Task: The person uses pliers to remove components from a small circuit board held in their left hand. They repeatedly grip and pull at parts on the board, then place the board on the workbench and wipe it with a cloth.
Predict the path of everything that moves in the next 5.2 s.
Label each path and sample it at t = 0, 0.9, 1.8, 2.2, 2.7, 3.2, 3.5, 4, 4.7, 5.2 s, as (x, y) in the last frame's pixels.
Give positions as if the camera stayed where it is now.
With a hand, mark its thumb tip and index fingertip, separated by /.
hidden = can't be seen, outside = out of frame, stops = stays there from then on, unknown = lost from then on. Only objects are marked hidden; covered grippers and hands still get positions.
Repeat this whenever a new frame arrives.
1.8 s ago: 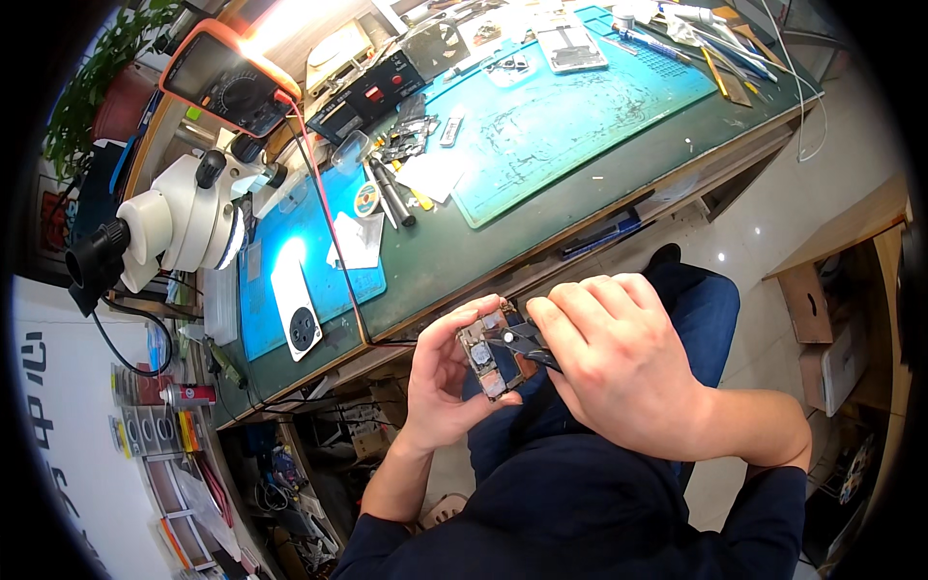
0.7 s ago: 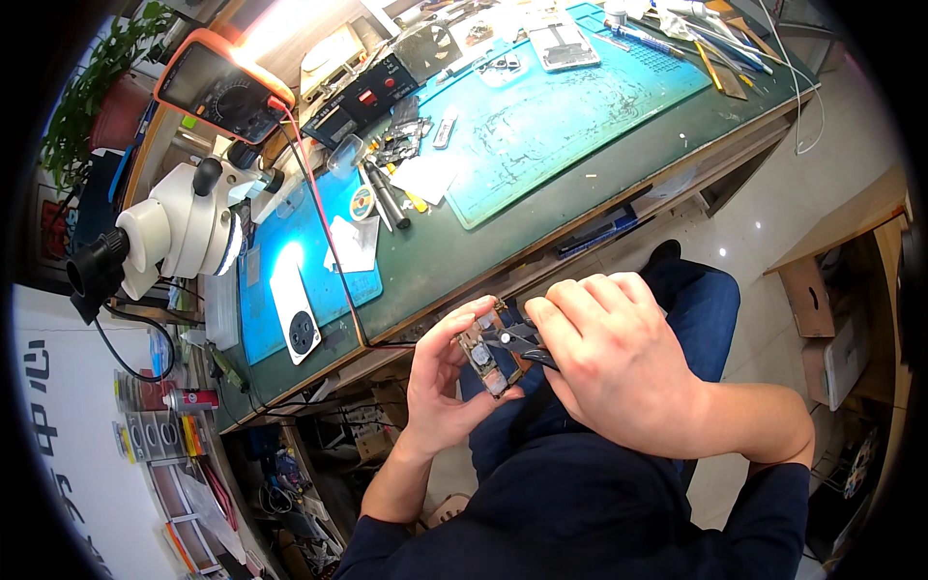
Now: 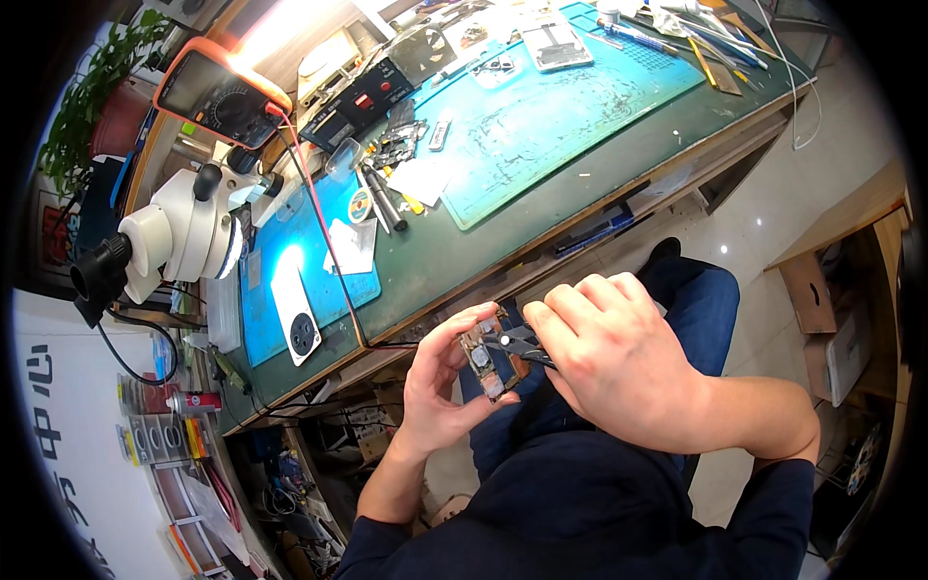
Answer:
small circuit board: (492, 355) (498, 384) (493, 373) (493, 366) (495, 363) (499, 372) (500, 380) (500, 378) stops
black-handled pliers: (523, 344) (536, 364) (526, 353) stops
left hand: (517, 403)/(476, 317) (501, 432)/(499, 339) (500, 431)/(477, 321) (510, 419)/(477, 322) (513, 412)/(479, 323) (510, 418)/(489, 328) (505, 427)/(494, 333) (503, 427)/(494, 333) unknown
right hand: (561, 351)/(554, 320) (578, 362)/(580, 355) (562, 354)/(556, 329) (564, 373)/(544, 315) (567, 367)/(549, 317) (574, 366)/(555, 329) (576, 366)/(558, 332) (576, 368)/(565, 342) (573, 362)/(557, 332) (568, 366)/(551, 319)

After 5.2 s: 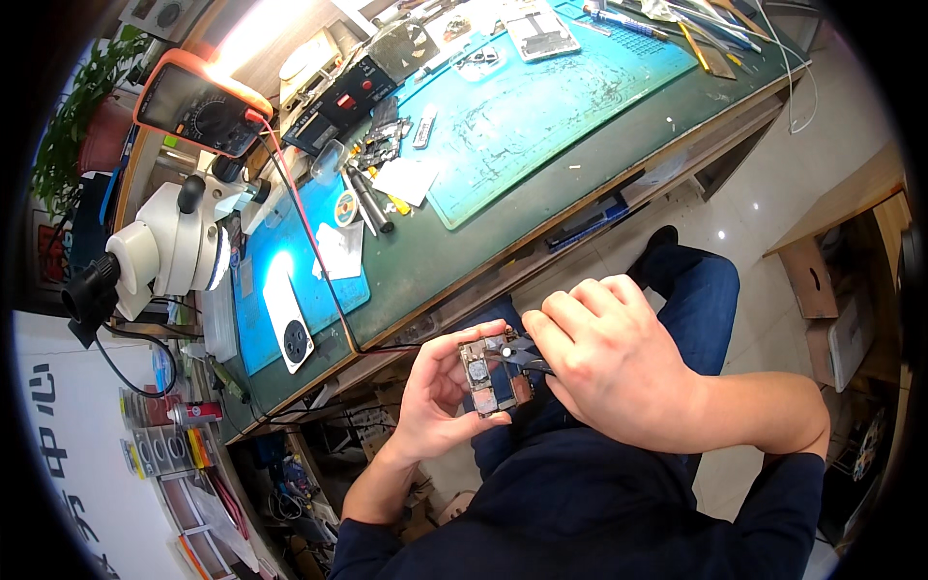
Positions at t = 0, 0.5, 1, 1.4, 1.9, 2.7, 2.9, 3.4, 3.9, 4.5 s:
left hand: (507, 426)/(479, 330) (508, 429)/(482, 334) (507, 432)/(489, 334) (489, 435)/(480, 325) (499, 438)/(484, 328) (512, 428)/(481, 328) unknown
right hand: (564, 365)/(545, 318) (566, 364)/(547, 323) (575, 364)/(552, 327) (577, 363)/(548, 315) (573, 369)/(548, 321) (566, 367)/(546, 314) (568, 363)/(549, 315) (574, 362)/(552, 321) (571, 362)/(550, 314) (571, 351)/(574, 341)

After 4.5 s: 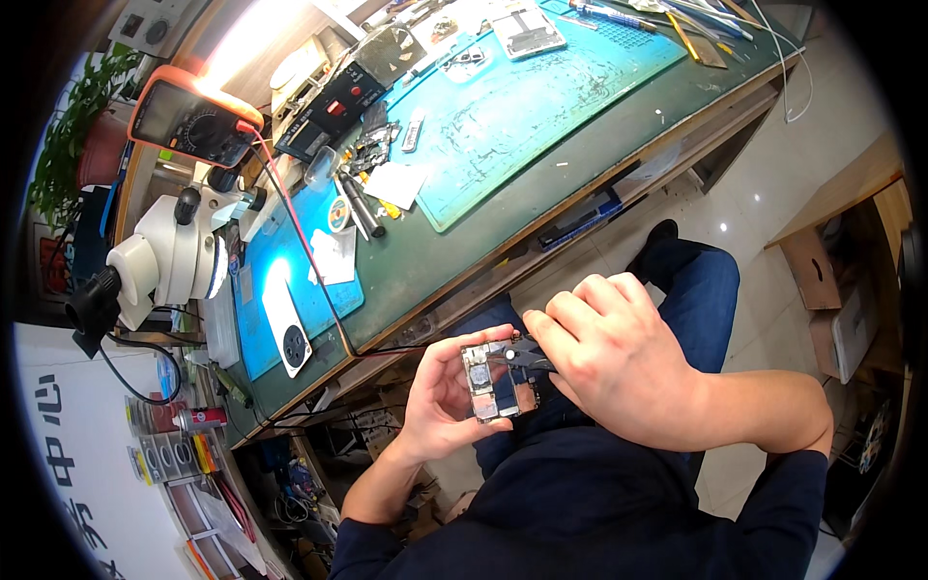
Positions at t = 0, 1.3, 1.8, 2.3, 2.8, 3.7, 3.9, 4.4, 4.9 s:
black-handled pliers: (531, 357) (534, 362) (534, 358) (556, 339) (528, 357) stops
left hand: (508, 431)/(482, 334) (494, 447)/(484, 340) (491, 452)/(483, 337) (504, 429)/(468, 321) (510, 434)/(474, 329) (510, 445)/(474, 329) (513, 437)/(478, 330) (508, 440)/(478, 330) (500, 446)/(475, 333)
right hand: (563, 350)/(566, 340) (570, 352)/(566, 342) (567, 358)/(558, 339) (554, 373)/(541, 335) (555, 364)/(534, 323) (552, 348)/(542, 326) (555, 351)/(552, 336) (558, 370)/(549, 340) (557, 362)/(549, 340)

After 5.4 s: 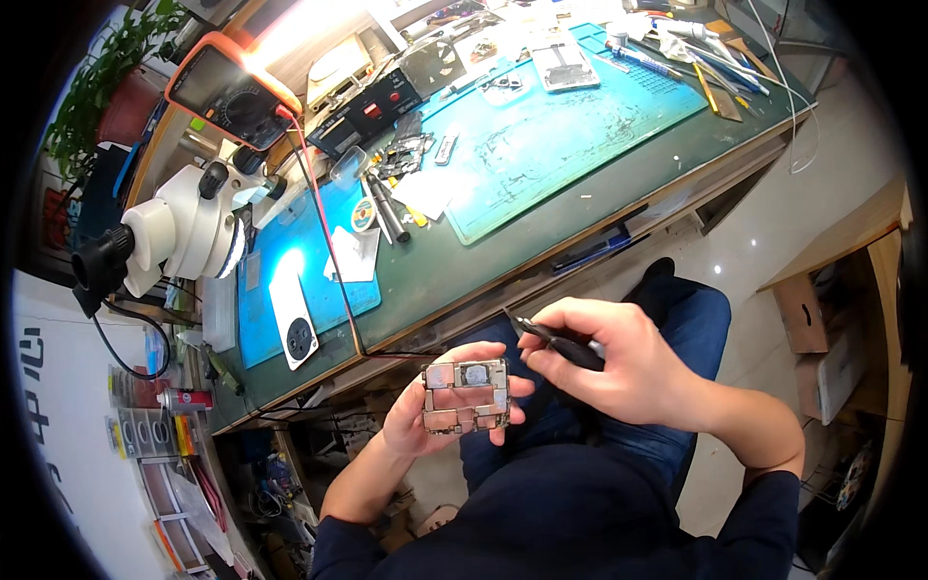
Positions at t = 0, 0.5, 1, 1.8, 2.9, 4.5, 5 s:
small circuit board: (467, 396) (462, 371) (427, 353) (434, 357) (419, 345) (421, 340) (427, 341)
black-handled pliers: (563, 344) (546, 328) (522, 375) (513, 373) (508, 364) (510, 357) (507, 354)
left hand: (403, 375)/(499, 342) (435, 430)/(466, 314) (360, 373)/(460, 312) (381, 379)/(459, 326) (366, 365)/(450, 307) (376, 361)/(453, 304) (378, 358)/(456, 305)
right hand: (542, 362)/(536, 339) (518, 362)/(516, 351) (547, 367)/(525, 333) (543, 358)/(529, 329) (548, 355)/(530, 322) (547, 346)/(539, 320) (547, 344)/(527, 310)

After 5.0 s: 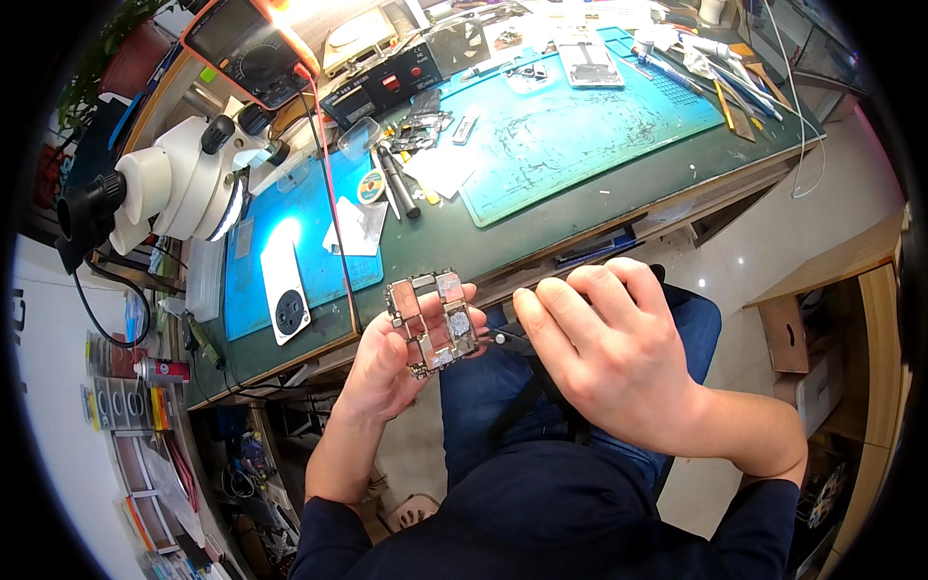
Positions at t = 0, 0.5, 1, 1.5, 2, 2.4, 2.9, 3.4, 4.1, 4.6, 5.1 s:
small circuit board: (434, 322) (437, 323) (438, 321) (436, 316) (437, 310) (440, 309) (442, 311) (439, 303) (437, 293) (426, 294) (428, 301)
black-handled pliers: (519, 341) (521, 344) (523, 343) (525, 338) (527, 333) (527, 333) (530, 335) (531, 328) (534, 312) (532, 316) (530, 321)
left hand: (385, 336)/(462, 288) (384, 333)/(464, 289) (382, 326)/(468, 288) (382, 322)/(465, 283) (377, 313)/(464, 280) (377, 310)/(466, 278) (382, 309)/(469, 281) (379, 303)/(463, 273) (381, 300)/(457, 259) (355, 309)/(451, 258) (369, 326)/(455, 263)
right hand: (559, 334)/(544, 298) (561, 337)/(543, 302) (563, 341)/(547, 304) (562, 331)/(563, 311) (563, 324)/(566, 307) (562, 325)/(562, 305) (563, 325)/(560, 303) (567, 320)/(575, 311) (575, 312)/(571, 288) (566, 304)/(568, 281) (572, 323)/(555, 284)

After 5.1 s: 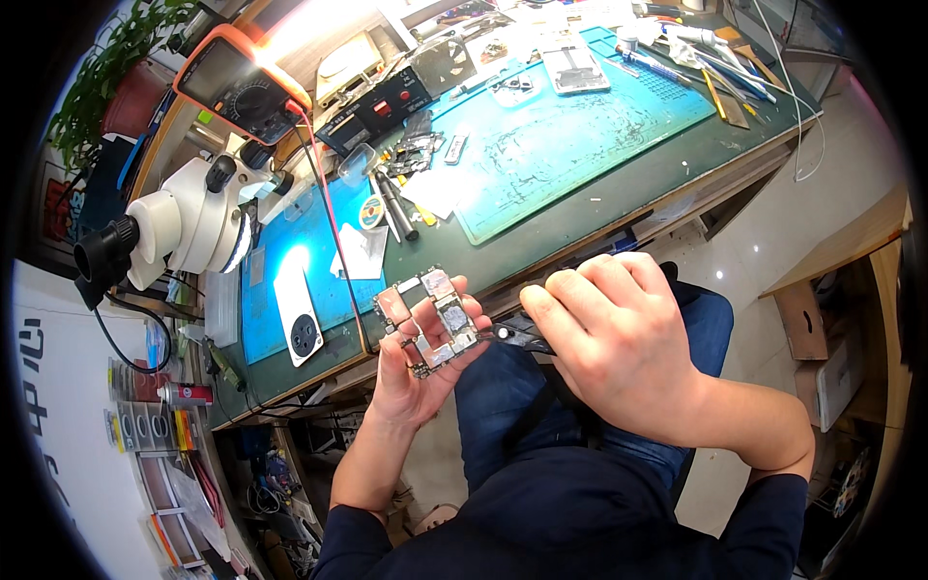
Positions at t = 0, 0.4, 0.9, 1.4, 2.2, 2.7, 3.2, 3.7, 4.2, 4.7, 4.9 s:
small circuit board: (428, 320) (433, 333) (433, 332) (432, 324) (434, 322) (441, 319) (442, 319) (442, 319) (447, 315) (421, 318) (421, 321)
black-handled pliers: (525, 335) (532, 341) (532, 340) (532, 337) (534, 338) (533, 337) (534, 338) (535, 338) (537, 334) (548, 315) (537, 324)
left hand: (371, 348)/(455, 281) (389, 366)/(460, 285) (393, 371)/(459, 284) (378, 354)/(458, 278) (372, 342)/(461, 281) (387, 337)/(464, 280) (389, 336)/(466, 281) (389, 334)/(467, 283) (395, 326)/(468, 279) (379, 354)/(439, 266) (380, 368)/(440, 269)
right hand: (568, 333)/(546, 297) (556, 353)/(554, 327) (556, 351)/(552, 328) (559, 337)/(555, 320) (563, 326)/(566, 314) (572, 331)/(559, 303) (567, 325)/(567, 313) (568, 328)/(574, 321) (571, 326)/(575, 318) (569, 323)/(559, 288) (561, 335)/(547, 296)

